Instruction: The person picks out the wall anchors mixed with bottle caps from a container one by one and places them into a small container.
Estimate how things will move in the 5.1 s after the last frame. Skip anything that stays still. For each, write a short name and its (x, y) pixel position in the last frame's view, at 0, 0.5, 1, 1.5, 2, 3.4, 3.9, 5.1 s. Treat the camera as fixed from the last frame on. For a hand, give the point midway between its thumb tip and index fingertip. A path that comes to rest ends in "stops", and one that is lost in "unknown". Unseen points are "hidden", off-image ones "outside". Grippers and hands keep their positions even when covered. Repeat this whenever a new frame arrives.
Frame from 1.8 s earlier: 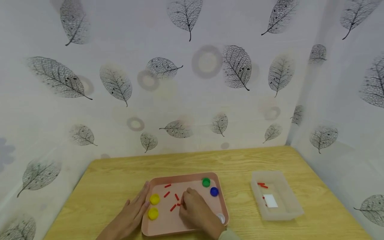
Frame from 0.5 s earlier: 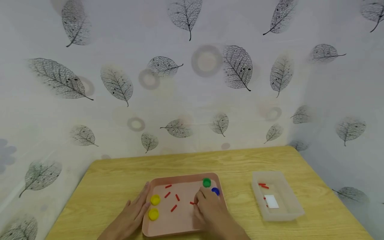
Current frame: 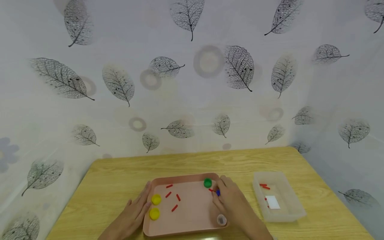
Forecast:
red wall anchor: (212, 191) (240, 174) (262, 172) (268, 176) (261, 188) stops
right hand: (214, 193) (242, 178) (265, 176) (271, 180) (268, 179) (211, 192) (194, 199) (174, 208)

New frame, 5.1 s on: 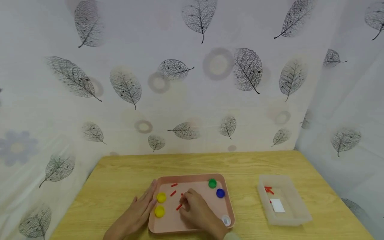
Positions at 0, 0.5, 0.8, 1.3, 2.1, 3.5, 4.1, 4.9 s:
red wall anchor: (179, 207) (178, 209) (180, 208) (186, 205) (210, 197) (264, 176) (274, 178) (288, 197)
right hand: (180, 208) (180, 212) (182, 212) (188, 208) (213, 201) (266, 179) (277, 181) (278, 182)

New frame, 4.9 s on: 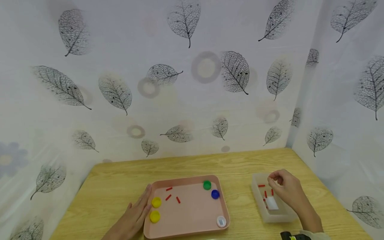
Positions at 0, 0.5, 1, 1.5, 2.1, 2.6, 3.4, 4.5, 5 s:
red wall anchor: (178, 199) (178, 199) (178, 199) (178, 199) (178, 199) (178, 199) (181, 201) (189, 209) (202, 208)
right hand: (269, 179) (260, 180) (242, 184) (223, 192) (204, 201) (188, 206) (182, 206) (190, 210) (200, 208)

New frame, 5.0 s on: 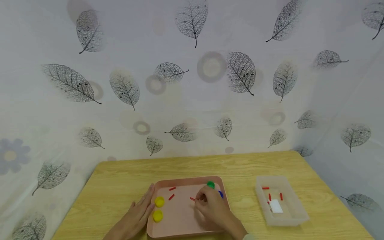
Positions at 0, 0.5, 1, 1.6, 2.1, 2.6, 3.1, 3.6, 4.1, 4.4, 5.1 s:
red wall anchor: (193, 199) (205, 195) (219, 189) (244, 178) (264, 175) (271, 176) (287, 217) stops
right hand: (196, 202) (208, 198) (223, 193) (247, 182) (267, 179) (275, 180) (276, 182) (273, 182) (260, 183) (251, 185) (240, 187)

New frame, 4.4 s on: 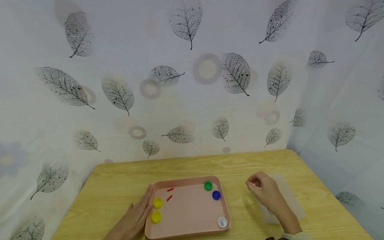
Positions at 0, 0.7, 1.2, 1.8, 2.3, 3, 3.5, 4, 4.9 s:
right hand: (248, 183) (237, 185) (220, 187) (200, 190) (184, 196) (173, 201) (168, 200) (167, 200) (168, 203)

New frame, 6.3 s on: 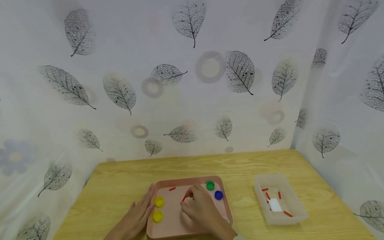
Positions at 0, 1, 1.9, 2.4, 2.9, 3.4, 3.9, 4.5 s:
red wall anchor: (184, 198) (209, 193) (244, 176) (258, 171) (268, 174) (269, 175) (270, 196) hidden
right hand: (183, 202) (209, 198) (244, 179) (258, 174) (267, 177) (268, 178) (266, 179) (248, 180)

